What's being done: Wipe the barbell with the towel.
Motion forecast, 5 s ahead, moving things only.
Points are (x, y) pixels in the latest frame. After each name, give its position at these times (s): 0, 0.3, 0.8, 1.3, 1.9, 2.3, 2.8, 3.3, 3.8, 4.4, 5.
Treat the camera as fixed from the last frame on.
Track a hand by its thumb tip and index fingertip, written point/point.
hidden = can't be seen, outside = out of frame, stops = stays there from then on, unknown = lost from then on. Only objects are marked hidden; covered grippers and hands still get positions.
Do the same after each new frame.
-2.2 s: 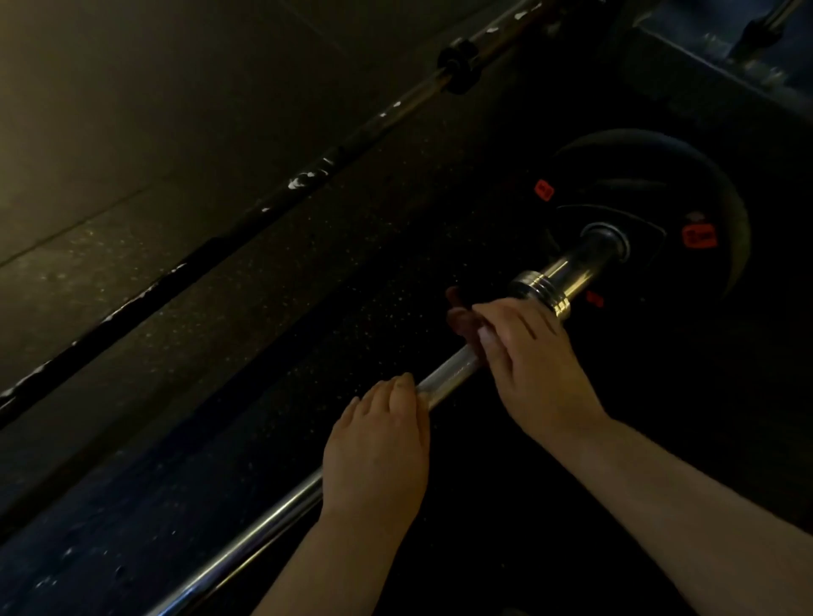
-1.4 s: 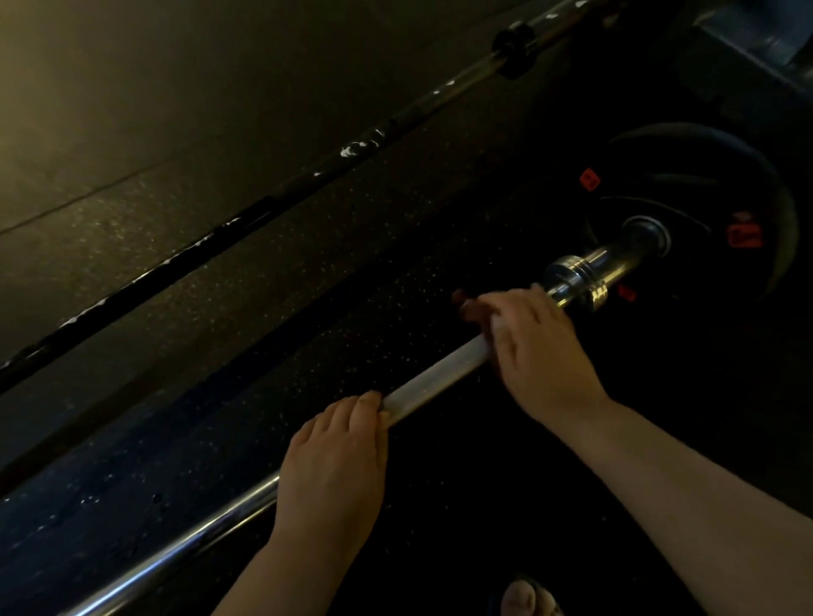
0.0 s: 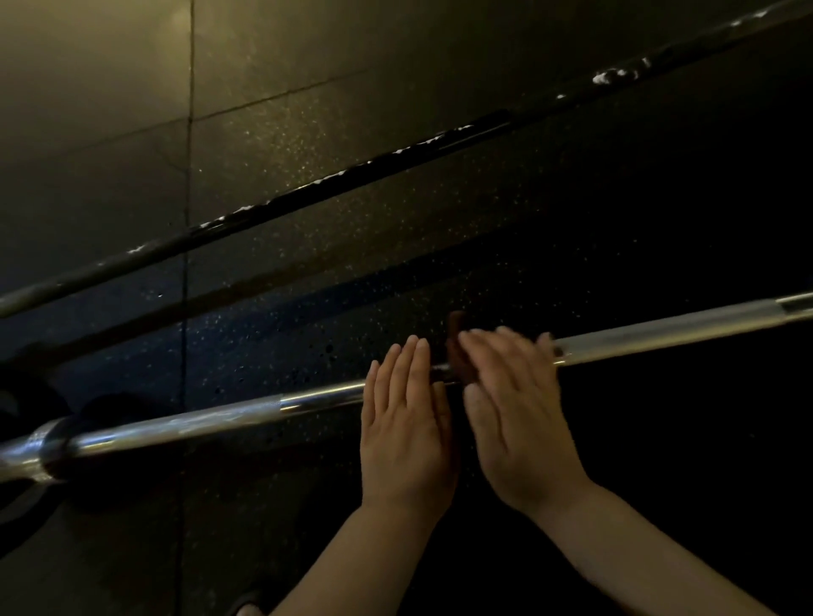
dark red towel: (461, 352) (452, 344) (370, 367) (359, 364) (246, 392) (240, 395) (228, 399) (212, 393) (169, 417) (159, 411) (125, 432)
left hand: (437, 383)/(422, 339) (506, 396)/(488, 337) (399, 380)/(401, 367) (358, 428)/(378, 355) (269, 427)/(271, 387) (254, 422)/(259, 390) (230, 416)/(244, 398) (234, 426)/(241, 402) (166, 422)/(185, 412) (189, 416)/(210, 411) (107, 432)/(124, 420)
right hand: (473, 377)/(464, 337) (509, 360)/(501, 314) (456, 365)/(452, 326) (387, 352)/(395, 325) (327, 369)/(341, 337) (311, 372)/(336, 345) (299, 373)/(332, 349) (246, 405)/(277, 375) (244, 404)/(279, 372) (245, 411)/(273, 378) (253, 404)/(282, 374)

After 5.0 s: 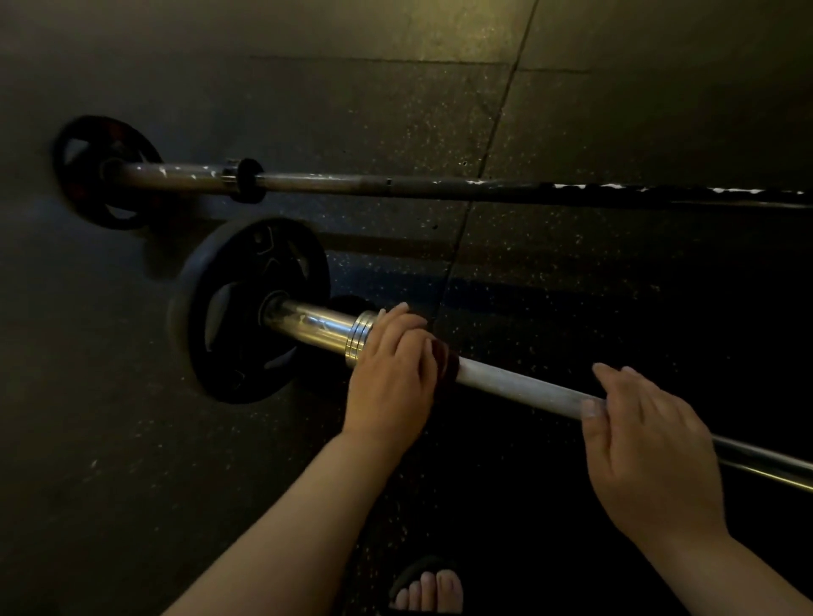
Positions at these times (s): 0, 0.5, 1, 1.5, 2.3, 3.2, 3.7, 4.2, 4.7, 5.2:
dark red towel: (436, 356) (409, 338) (475, 349) (553, 378) (592, 397) (570, 397) (542, 383) (546, 386) (481, 367) (539, 381)
left hand: (427, 349)/(433, 343) (448, 352)/(439, 324) (514, 377)/(513, 357) (564, 391)/(564, 376) (570, 385)/(554, 365) (545, 395)/(530, 363) (571, 370)/(558, 382) (605, 386)/(588, 384) (513, 352)/(511, 362) (618, 416)/(610, 401)
right hand: (595, 400)/(604, 377) (593, 401)/(601, 375) (587, 402)/(595, 374) (619, 404)/(621, 390) (637, 402)/(627, 398) (640, 401)/(623, 393) (642, 404)/(628, 408) (650, 398)/(638, 406) (652, 401)/(637, 401) (643, 397)/(632, 401)

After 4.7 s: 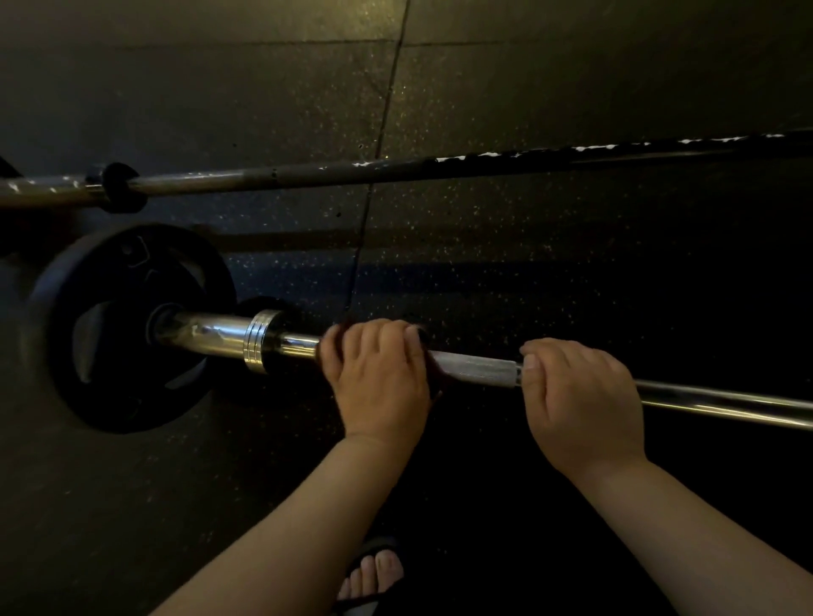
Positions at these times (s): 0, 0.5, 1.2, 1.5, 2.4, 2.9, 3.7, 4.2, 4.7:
dark red towel: (381, 349) (439, 353) (308, 341) (311, 342) (242, 330) (212, 319) (233, 340) (213, 320) (212, 316)
left hand: (407, 329)/(412, 339) (509, 374)/(505, 361) (387, 333)/(392, 341) (339, 328)/(347, 327) (223, 298)/(247, 299) (218, 345)/(221, 313) (240, 292)/(244, 314) (217, 306)/(243, 302) (235, 328)/(248, 297)
right hand: (537, 355)/(530, 357) (528, 352)/(527, 357) (487, 357)/(492, 351) (447, 364)/(456, 348) (330, 350)/(352, 330) (344, 361)/(366, 346) (350, 362)/(370, 339) stops

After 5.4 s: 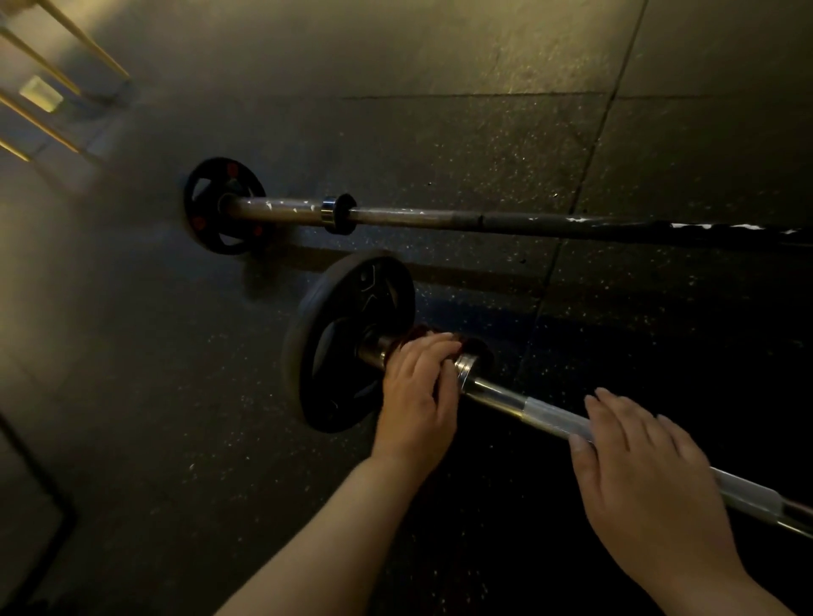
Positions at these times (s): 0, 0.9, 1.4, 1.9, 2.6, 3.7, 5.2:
dark red towel: (417, 345) (424, 341) (465, 358) (430, 343) (418, 340) (507, 384) (576, 411)
left hand: (453, 364)/(461, 341) (427, 345)/(442, 332) (449, 362)/(461, 344) (428, 345)/(438, 340) (417, 345)/(424, 330) (547, 407)/(539, 375) (560, 410)/(548, 398)
right hand: (578, 440)/(600, 418) (586, 445)/(602, 417) (589, 445)/(605, 417) (563, 423)/(589, 403) (537, 430)/(557, 397) (598, 464)/(608, 409) (617, 474)/(637, 414)

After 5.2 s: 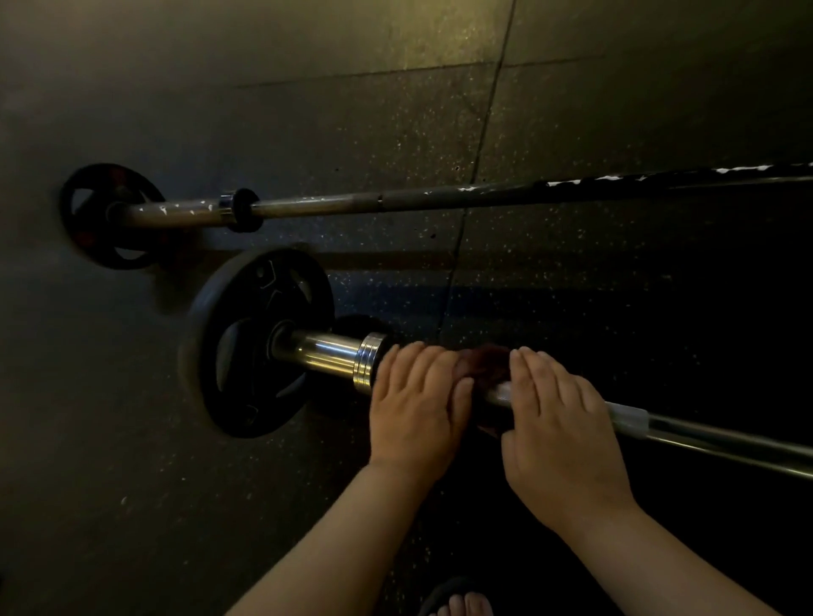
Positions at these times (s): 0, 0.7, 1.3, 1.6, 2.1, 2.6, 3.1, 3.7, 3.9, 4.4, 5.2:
dark red towel: (478, 371) (483, 388) (473, 407) (495, 372) (551, 375) (552, 387) (533, 400) (548, 387) (535, 368) (539, 377) (512, 390)
left hand: (461, 373)/(455, 363) (459, 380)/(471, 347) (436, 377)/(448, 356) (437, 374)/(449, 361) (445, 372)/(458, 369) (455, 378)/(467, 376) (457, 375)/(469, 372) (463, 378)/(469, 374) (468, 385)/(475, 378) stops
right hand: (516, 422)/(533, 364) (481, 423)/(483, 355) (456, 343)/(474, 363) (527, 408)/(537, 387) (538, 416)/(540, 372) (534, 424)/(542, 386) (544, 398)/(548, 366) (547, 441)/(531, 381) (512, 391)/(521, 369) (508, 400)/(513, 355) (480, 387)/(513, 379)

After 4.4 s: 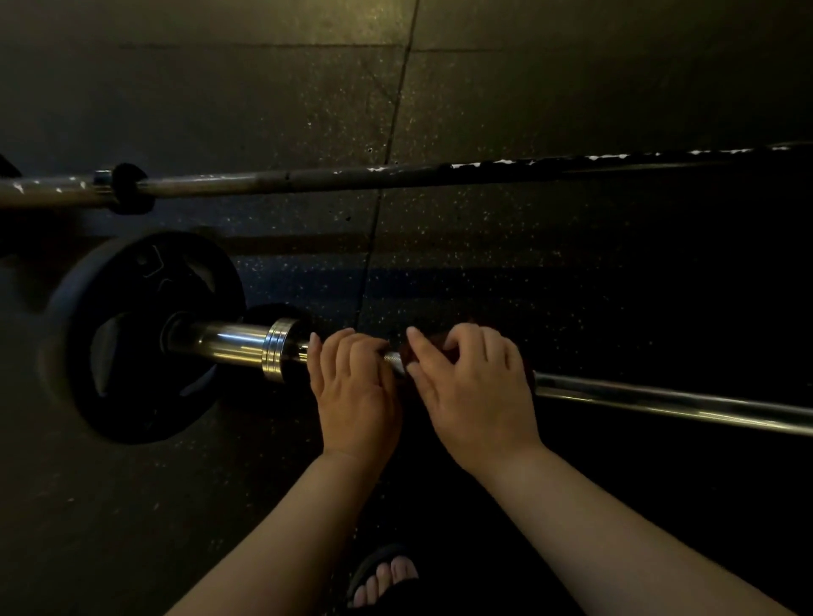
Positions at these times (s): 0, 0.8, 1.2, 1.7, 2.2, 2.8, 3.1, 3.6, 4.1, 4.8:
dark red towel: (447, 348) (424, 362) (441, 351) (473, 367) (459, 363) (451, 368) (387, 371) (353, 360) (424, 366) (430, 363)
left hand: (383, 362)/(388, 354) (383, 362)/(389, 353) (354, 358)/(365, 352) (362, 356)/(374, 353) (378, 357)/(389, 352) (447, 377)/(448, 336) (341, 347)/(353, 338) (356, 353)/(361, 341) (419, 362)/(419, 348) (417, 338)/(426, 347)
right hand: (420, 372)/(424, 330) (393, 362)/(426, 352) (415, 381)/(430, 348) (432, 379)/(438, 342) (408, 379)/(411, 343) (456, 379)/(451, 335) (461, 381)/(462, 337) (465, 403)/(461, 344) (449, 400)/(458, 350) (424, 414)/(447, 349)

